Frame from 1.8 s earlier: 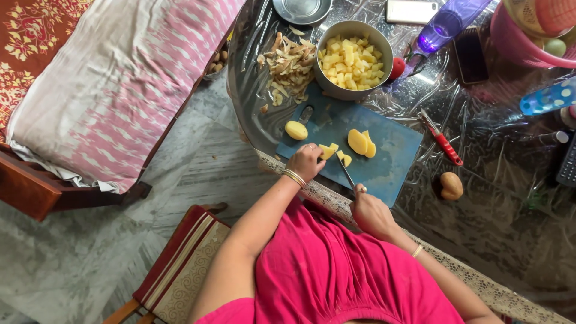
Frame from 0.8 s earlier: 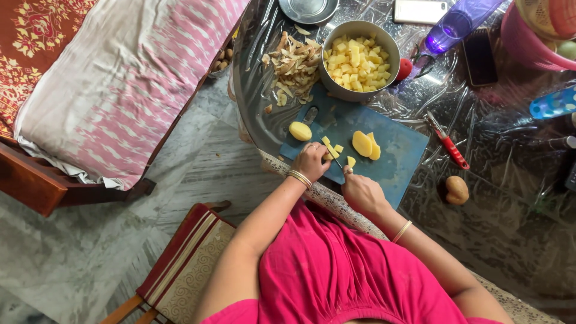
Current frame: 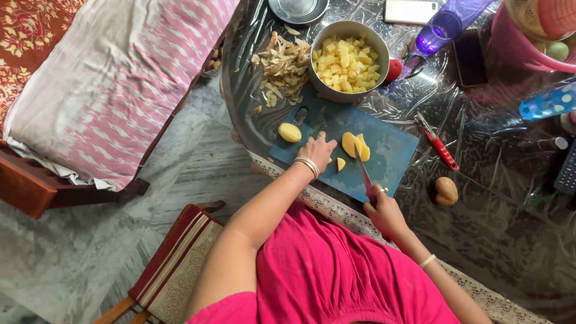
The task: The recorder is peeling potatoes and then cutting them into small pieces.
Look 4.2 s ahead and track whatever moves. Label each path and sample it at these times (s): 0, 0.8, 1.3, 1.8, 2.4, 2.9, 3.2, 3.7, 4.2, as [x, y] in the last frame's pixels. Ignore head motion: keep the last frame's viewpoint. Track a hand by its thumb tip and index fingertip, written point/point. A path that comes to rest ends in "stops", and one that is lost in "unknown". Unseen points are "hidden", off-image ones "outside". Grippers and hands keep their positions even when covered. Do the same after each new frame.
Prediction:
red kitchen knife: [364, 175] [371, 108] [403, 129] [361, 174] [350, 171] [362, 188] [374, 204] [386, 196] [382, 194]
bunch of diced potato pieces: [326, 153] [339, 86] hidden hidden hidden hidden hidden hidden hidden
large potato slice: [350, 144] [350, 144] [357, 149] [347, 159] stops
left hand: [324, 158]/[330, 146] [342, 101]/[337, 78] [347, 148]/[359, 141] [339, 161]/[342, 154] [340, 172]/[334, 162] [340, 172]/[333, 163] [334, 151]/[336, 150] [333, 142]/[334, 144] [299, 102]/[312, 88]
right hand: [367, 204]/[371, 195] [354, 128]/[362, 130] [387, 146]/[392, 136] [370, 197]/[370, 188] [359, 180]/[361, 179] [375, 202]/[374, 198] [389, 223]/[392, 221] [391, 219]/[396, 217] [386, 218]/[392, 213]

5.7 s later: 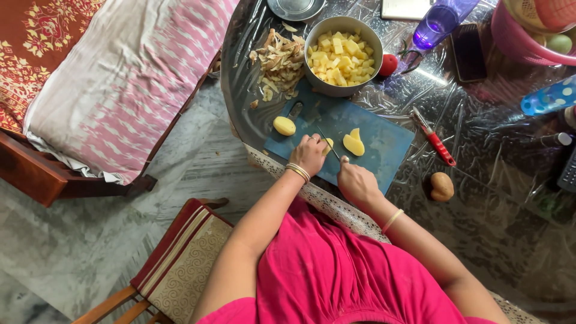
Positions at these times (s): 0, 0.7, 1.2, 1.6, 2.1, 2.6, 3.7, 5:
red kitchen knife: [337, 155] [335, 160] [330, 155] [345, 171] [328, 154] [341, 171] [356, 198] [381, 175]
left hand: [324, 155]/[325, 147] [324, 157]/[322, 148] [323, 158]/[322, 150] [324, 157]/[322, 150] [324, 158]/[322, 153] [325, 157]/[322, 154] [339, 150]/[344, 151] [360, 136]/[367, 131]
right hand: [345, 170]/[346, 162] [346, 178]/[348, 170] [340, 173]/[340, 165] [355, 192]/[359, 188] [338, 173]/[340, 165] [351, 192]/[354, 190] [370, 217]/[371, 213] [384, 197]/[388, 196]

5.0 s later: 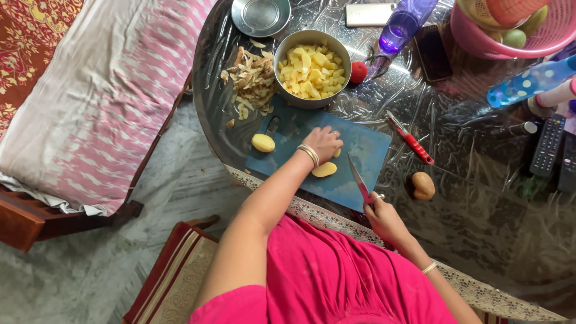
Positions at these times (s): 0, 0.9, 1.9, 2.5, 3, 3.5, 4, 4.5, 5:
red kitchen knife: [361, 183] [330, 155] [342, 177] [323, 162] [366, 176] [385, 180] [387, 176] [388, 178] [387, 183]
small potato slice: [337, 151] [319, 147] [319, 147] [318, 150] [318, 147] hidden hidden hidden hidden
left hand: [336, 147]/[342, 142] [316, 150]/[313, 150] [315, 153]/[313, 151] [313, 155]/[311, 153] [324, 148]/[333, 142] [317, 148]/[322, 139] [328, 143]/[334, 140] [320, 71]/[317, 63] [307, 78]/[318, 73]
right hand: [366, 205]/[370, 203] [343, 173]/[342, 165] [359, 194]/[358, 190] [336, 178]/[337, 170] [377, 200]/[380, 196] [388, 204]/[393, 199] [388, 199]/[392, 195] [388, 203]/[392, 197] [389, 208]/[392, 204]

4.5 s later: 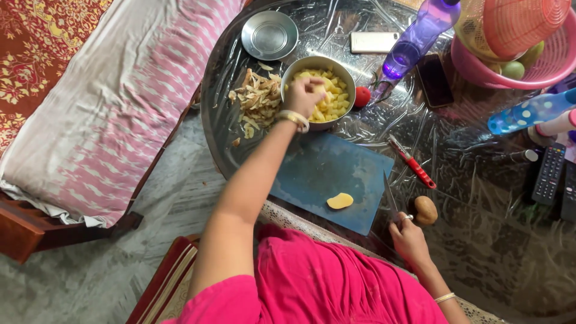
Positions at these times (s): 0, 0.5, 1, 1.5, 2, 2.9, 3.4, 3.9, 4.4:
red kitchen knife: [392, 198] [391, 204] [370, 201] [334, 194] [336, 199] [339, 184] [334, 182] [333, 183] [342, 203]
oval potato slice: [339, 201] [339, 201] [331, 192] [325, 192] [325, 193] [328, 180] [323, 177] stops
left hand: [325, 93]/[323, 85] [312, 100]/[323, 95] [324, 180]/[336, 169] [324, 192]/[322, 184] [323, 193]/[321, 188] [324, 181]/[324, 172] [323, 179]/[324, 170] [321, 182]/[319, 175] [322, 181]/[319, 175]
right hand: [392, 223]/[395, 218] [393, 229]/[395, 224] [375, 225]/[378, 218] [346, 213]/[347, 205] [350, 217]/[348, 212] [349, 204]/[352, 200] [345, 200]/[344, 197] [346, 205]/[346, 197] [357, 228]/[358, 221]

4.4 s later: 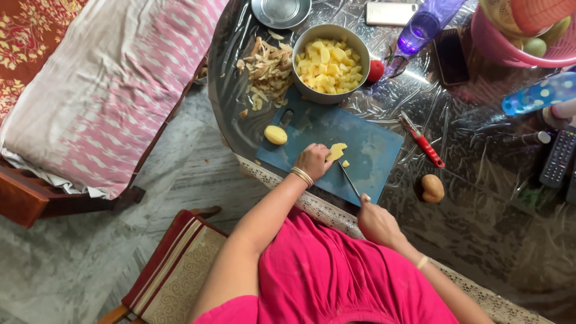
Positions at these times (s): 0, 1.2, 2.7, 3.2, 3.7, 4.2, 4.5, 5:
red kitchen knife: [351, 184] [376, 198] [360, 110] [361, 100] [326, 134] [334, 132] [392, 75] [362, 141]
whole peeled potato: [275, 135] [275, 135] hidden [281, 139] [278, 136] [279, 133] [281, 134] [315, 145]
oval potato slice: [336, 152] [337, 153] [324, 75] hidden hidden hidden hidden hidden
left hand: [331, 161]/[328, 155] [338, 160]/[348, 153] [336, 81]/[328, 58] [283, 142]/[282, 128] [282, 147]/[280, 126] [282, 147]/[278, 124] [284, 149]/[278, 126] [321, 154]/[316, 136]
right hand: [365, 209]/[366, 202] [381, 222]/[383, 220] [347, 140]/[356, 130] [344, 132]/[356, 124] [341, 144]/[344, 143] [350, 144]/[351, 144] [366, 94]/[369, 86] [359, 163]/[366, 160]

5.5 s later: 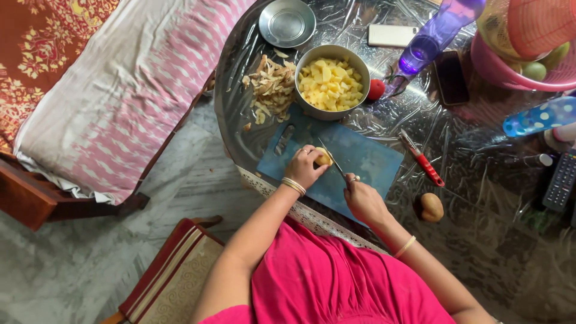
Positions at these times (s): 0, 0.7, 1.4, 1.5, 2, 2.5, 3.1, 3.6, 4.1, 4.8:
red kitchen knife: [337, 167] [333, 158] [342, 177] [346, 189] [336, 165] [331, 161] [355, 197] [351, 192] [340, 181] [344, 189]
whole peeled potato: [322, 158] [324, 159] [329, 163] [329, 165] [328, 165] [327, 164] [331, 169] stops
left hand: [326, 166]/[321, 155] [327, 167]/[324, 154] [333, 173]/[328, 162] [333, 174]/[327, 162] [332, 173]/[328, 159] [331, 173]/[329, 162] [328, 172]/[329, 164] stops
right hand: [346, 189]/[349, 180] [339, 175]/[343, 168] [347, 197]/[350, 187] [354, 206]/[357, 199] [344, 192]/[350, 185] [343, 177]/[342, 175] [360, 219]/[366, 221] [360, 209]/[368, 208] [345, 191]/[351, 194] [350, 203]/[358, 201]

